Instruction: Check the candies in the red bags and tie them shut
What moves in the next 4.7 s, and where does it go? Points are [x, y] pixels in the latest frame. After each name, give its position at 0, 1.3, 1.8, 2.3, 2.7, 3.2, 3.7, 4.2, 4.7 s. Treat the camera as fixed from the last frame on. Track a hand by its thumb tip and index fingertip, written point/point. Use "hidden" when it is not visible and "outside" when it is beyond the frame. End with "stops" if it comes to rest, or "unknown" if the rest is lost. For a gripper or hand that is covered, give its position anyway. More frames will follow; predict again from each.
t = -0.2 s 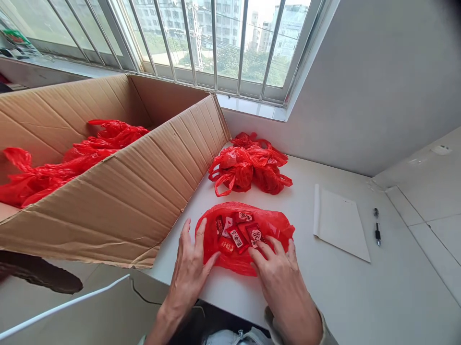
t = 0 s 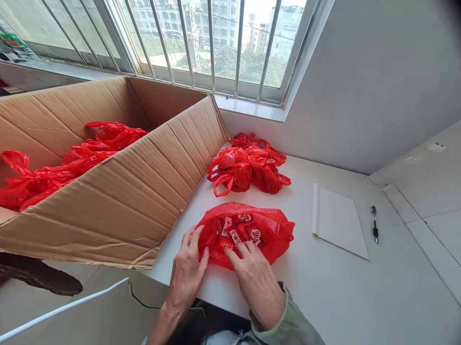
red plastic bag of candies: [245, 235] [238, 239] [240, 239] [236, 238] [237, 238] [236, 235] [237, 238] [245, 240] [267, 231]
left hand: [204, 246]/[206, 227] [196, 235]/[199, 232] [198, 237]/[202, 236] [198, 237]/[202, 235] [193, 238]/[199, 238] [192, 237]/[196, 241] [191, 243]/[193, 247] [197, 250]/[195, 251] [182, 182]/[176, 170]
right hand: [241, 261]/[227, 250] [255, 247]/[237, 239] [258, 234]/[246, 225] [249, 226]/[240, 215] [239, 240]/[237, 223] [235, 244]/[223, 227] [237, 240]/[222, 228] [299, 236]/[298, 226] [373, 192]/[368, 176]

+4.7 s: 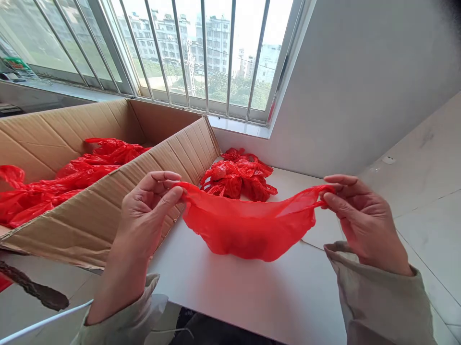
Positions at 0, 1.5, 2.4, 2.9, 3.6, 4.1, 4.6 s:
red plastic bag of candies: [249, 226] [260, 251] [271, 255] [266, 273] [235, 270] [249, 274] [249, 272]
left hand: [182, 189]/[176, 180] [201, 289]/[237, 225] [257, 241]/[262, 233] [274, 274]/[271, 273] [262, 250]/[265, 253] [256, 255]/[253, 260] [250, 244]/[259, 242]
right hand: [325, 193]/[323, 182] [299, 284]/[289, 229] [276, 249]/[264, 248] [263, 266]/[258, 250] [267, 284]/[254, 290] [250, 259]/[246, 234] [259, 241]/[254, 243]

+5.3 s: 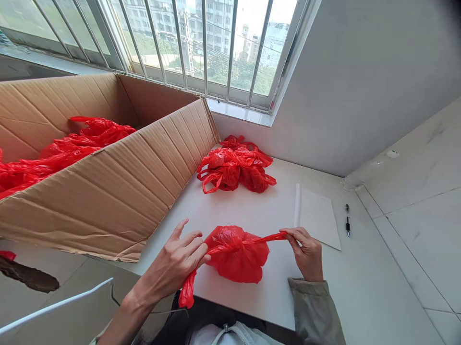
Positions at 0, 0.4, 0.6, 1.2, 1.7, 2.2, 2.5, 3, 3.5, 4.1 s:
red plastic bag of candies: [237, 254] [235, 248] [241, 254] [247, 253] [250, 269] [247, 261] [251, 255] [241, 265] [234, 263] [229, 259]
left hand: [209, 252]/[201, 258] [206, 246]/[200, 256] [223, 248]/[222, 263] [255, 256]/[249, 255] [253, 239]/[243, 254] [247, 241]/[232, 246] [245, 254]/[232, 249] [240, 250]/[248, 255] [231, 247]/[235, 256] [242, 268]/[233, 246]
right hand: [288, 233]/[281, 231] [285, 232]/[278, 229] [287, 232]/[283, 227] [260, 249]/[258, 248] [258, 239]/[247, 240] [273, 268]/[259, 273] [269, 268]/[257, 253] [246, 240]/[236, 234] [249, 246]/[242, 251] [245, 248]/[240, 253]

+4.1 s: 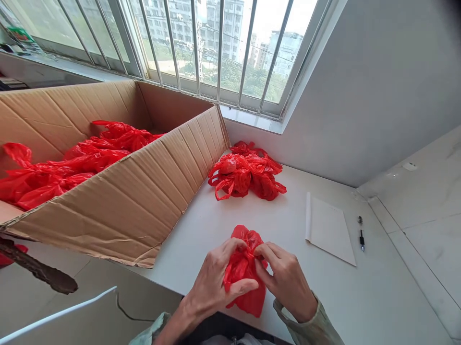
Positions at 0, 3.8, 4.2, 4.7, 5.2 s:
red plastic bag of candies: [267, 186] [260, 185] [259, 234] [266, 244] [259, 244]
right hand: [261, 258]/[256, 263] [267, 189]/[263, 187] [278, 249]/[273, 231] [278, 254]/[270, 244] [295, 247]/[289, 246]

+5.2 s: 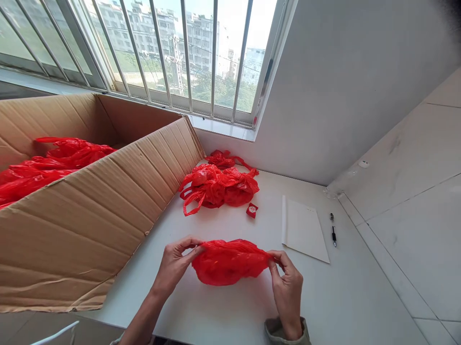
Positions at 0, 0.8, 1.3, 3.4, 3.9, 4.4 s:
red plastic bag of candies: [230, 262] [231, 263] [230, 273] [235, 286] [234, 279] hidden
left hand: [206, 246]/[209, 249] [182, 243]/[181, 241] [216, 320]/[233, 313] [223, 273]/[235, 267] [195, 270]/[212, 249] [205, 278]/[225, 243]
right hand: [268, 259]/[263, 258] [283, 263]/[280, 262] [269, 307]/[271, 275] [265, 309]/[269, 326] [252, 267]/[239, 261] unknown

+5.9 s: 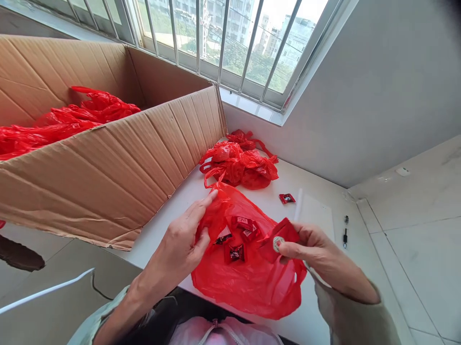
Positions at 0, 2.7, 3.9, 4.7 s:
red plastic bag of candies: [245, 257] [243, 240] [245, 238] [238, 245]
red candy packet with round white logo: [279, 241] [253, 245] hidden hidden
left hand: [204, 224]/[221, 192] [209, 222]/[233, 211] [217, 226]/[226, 199] [184, 242]/[203, 195]
right hand: [283, 246]/[278, 248] [251, 221]/[241, 221] [268, 250]/[245, 234] [243, 262]/[233, 268]

